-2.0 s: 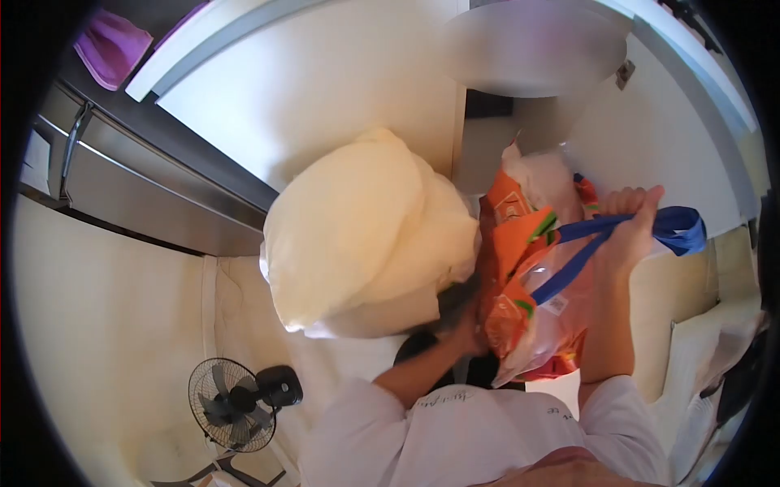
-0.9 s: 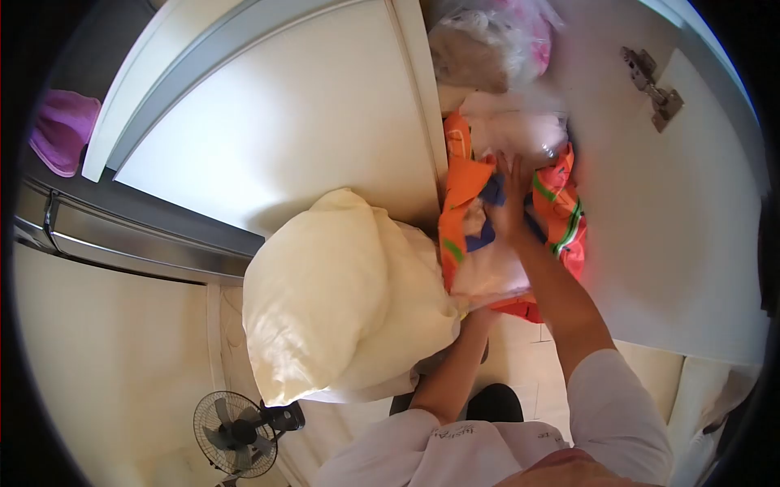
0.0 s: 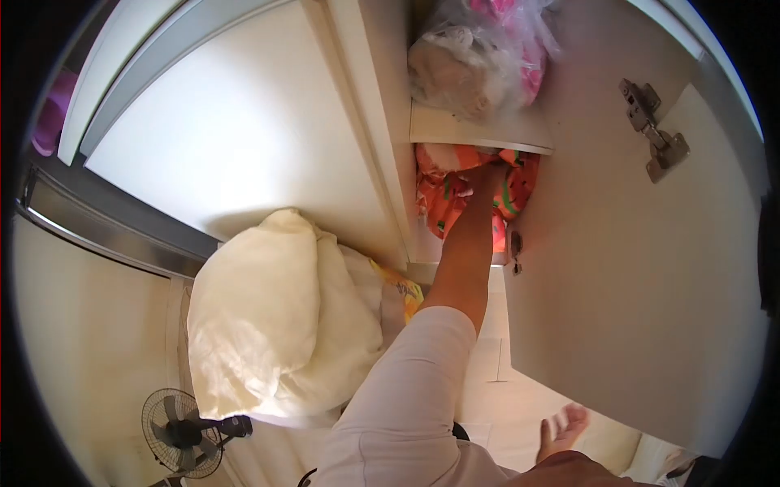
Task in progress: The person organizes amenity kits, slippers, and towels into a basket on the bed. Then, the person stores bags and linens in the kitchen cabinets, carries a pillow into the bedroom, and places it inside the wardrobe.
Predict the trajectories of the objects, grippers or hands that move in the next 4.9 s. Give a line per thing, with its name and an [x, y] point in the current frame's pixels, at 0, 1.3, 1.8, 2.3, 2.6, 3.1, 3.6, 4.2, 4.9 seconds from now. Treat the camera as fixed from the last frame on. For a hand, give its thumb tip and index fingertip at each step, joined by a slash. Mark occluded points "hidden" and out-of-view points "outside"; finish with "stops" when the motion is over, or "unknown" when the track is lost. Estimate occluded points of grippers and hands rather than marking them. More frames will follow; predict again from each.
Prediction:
cream pillow: [268, 310] [183, 246] [508, 480] outside outside outside hidden hidden hidden
left hand: [520, 167]/[497, 154] [132, 296]/[151, 286] outside outside unknown
right hand: [544, 422]/[578, 408] [411, 326]/[426, 303] outside/[424, 484] outside outside outside unknown

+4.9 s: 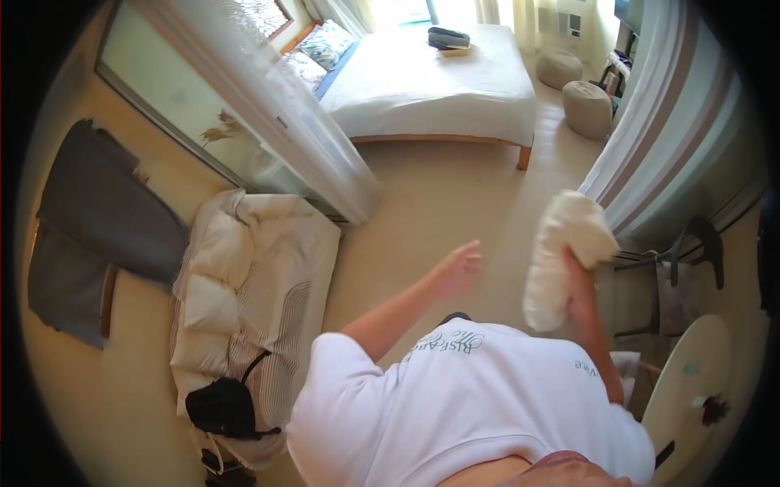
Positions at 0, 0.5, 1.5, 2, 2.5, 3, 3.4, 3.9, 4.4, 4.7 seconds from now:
cream pillow: [563, 256] [542, 42] [594, 21] [612, 18] [633, 18] [684, 56] [701, 60] [694, 78] [693, 68] [693, 68]
white right-hinged wardrobe door: hidden [626, 30] [698, 94] [675, 77] [658, 48] [649, 302] stops
white left-hinged wardrobe door: hidden [664, 84] [664, 84] [664, 84] [664, 84] [671, 48] [646, 31] [636, 18] [663, 35] [672, 38]
left hand: [470, 248]/[478, 255] [541, 77]/[556, 89] [584, 31]/[590, 40] [608, 35]/[612, 46] [635, 48]/[639, 59] [665, 63]/[668, 50] [678, 69]/[679, 53] [680, 70]/[680, 57] [678, 69]/[679, 54] [661, 60]/[666, 50]
right hand: [566, 251]/[565, 245] [569, 77]/[552, 84] [680, 74]/[684, 86] [661, 95]/[666, 104] [642, 67]/[649, 74] [702, 99]/[702, 103] [705, 76]/[710, 87] [693, 104]/[700, 115] [682, 122]/[688, 126] [621, 156]/[620, 160]

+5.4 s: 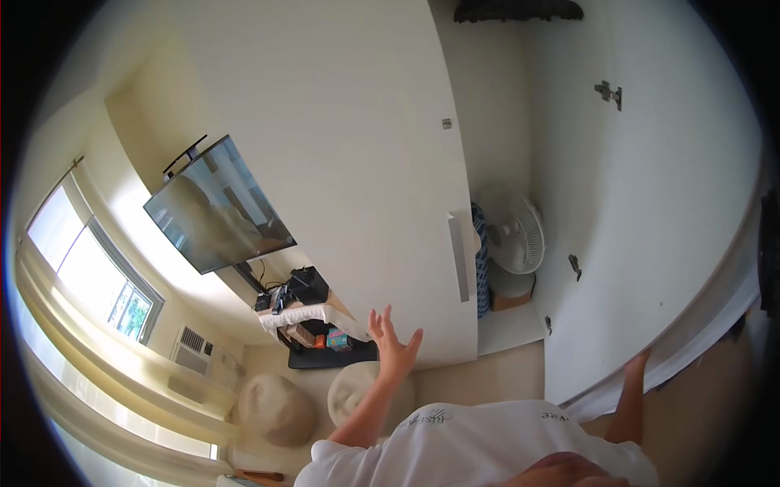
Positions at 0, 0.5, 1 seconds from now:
white right-hinged wardrobe door: [658, 219] [571, 159] [562, 217]
left hand: [420, 331]/[386, 305] [424, 369]/[394, 346] [378, 425]/[351, 414]
right hand: [644, 330]/[637, 322] [527, 294]/[521, 292] [499, 258]/[497, 261]

